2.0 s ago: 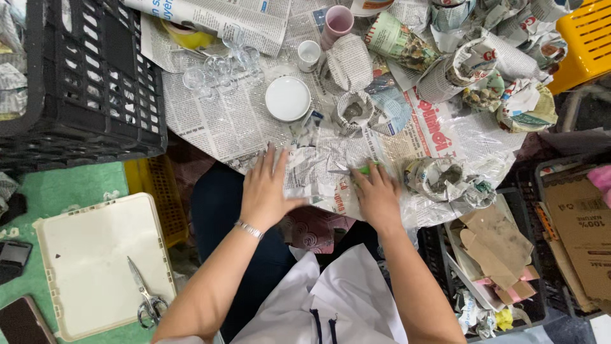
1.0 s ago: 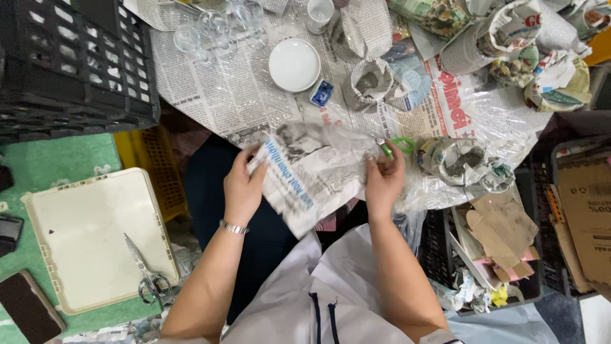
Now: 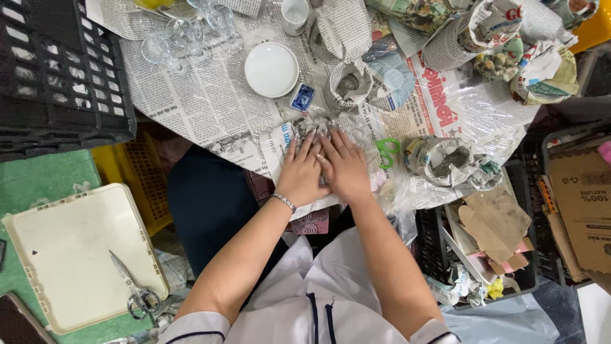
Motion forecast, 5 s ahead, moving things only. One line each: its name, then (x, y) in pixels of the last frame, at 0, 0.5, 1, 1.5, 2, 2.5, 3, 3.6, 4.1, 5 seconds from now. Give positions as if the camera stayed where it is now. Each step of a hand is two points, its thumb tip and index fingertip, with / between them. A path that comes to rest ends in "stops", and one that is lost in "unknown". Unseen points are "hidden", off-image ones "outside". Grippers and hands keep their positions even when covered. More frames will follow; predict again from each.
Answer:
small white saucer: (271, 70) (271, 70) (272, 66) (268, 74) (326, 157) (325, 159) (321, 161) stops
left hand: (332, 187)/(323, 142) (318, 192)/(310, 145) (253, 73)/(244, 86) (244, 70)/(248, 91) (304, 152)/(302, 166) (308, 157)/(300, 173) (303, 156)/(297, 171) (323, 214)/(316, 178) (309, 201)/(311, 191) (318, 195)/(325, 177)
right hand: (320, 158)/(324, 136) (334, 154)/(339, 129) (333, 155)/(341, 128) (333, 155)/(341, 130) (341, 155)/(346, 126) (367, 187)/(393, 176) (358, 186)/(371, 168) (328, 219)/(325, 180) (329, 202)/(320, 181) (339, 172)/(345, 155)

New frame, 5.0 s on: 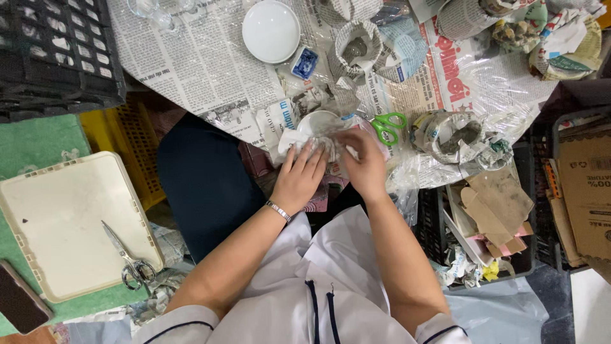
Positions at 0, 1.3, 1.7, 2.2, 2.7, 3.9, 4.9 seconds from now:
newspaper sheet with blue headline: (309, 136) (317, 130) (316, 130) (318, 129) (314, 134) (322, 184) (334, 258)
left hand: (318, 171)/(325, 153) (311, 162)/(323, 155) (314, 162)/(324, 156) (310, 161)/(315, 152) (294, 149)/(302, 151) (316, 184)/(317, 166) (329, 240)/(334, 232)
right hand: (341, 148)/(347, 131) (351, 132)/(359, 136) (331, 150)/(327, 130) (338, 161)/(320, 142) (337, 166)/(321, 144) (341, 221)/(329, 210) (345, 267)/(331, 232)

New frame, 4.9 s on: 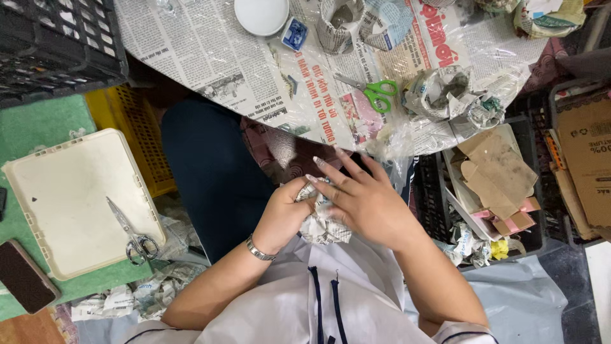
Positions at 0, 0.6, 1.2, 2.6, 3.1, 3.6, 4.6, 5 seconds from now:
newspaper sheet with blue headline: (321, 212) (319, 239) (341, 214) (326, 197) (330, 187) (342, 148) (390, 4) (387, 4)
left hand: (317, 199)/(322, 191) (307, 215)/(323, 204) (346, 220)/(354, 188) (319, 171)/(311, 182) (324, 163)/(317, 175) (332, 115)/(327, 138) (256, 43)/(282, 50) (266, 42)/(289, 52)
right hand: (330, 216)/(315, 181) (337, 235)/(316, 215) (340, 229)/(333, 219) (341, 177)/(338, 188) (346, 164)/(338, 175) (369, 125)/(355, 128) outside outside

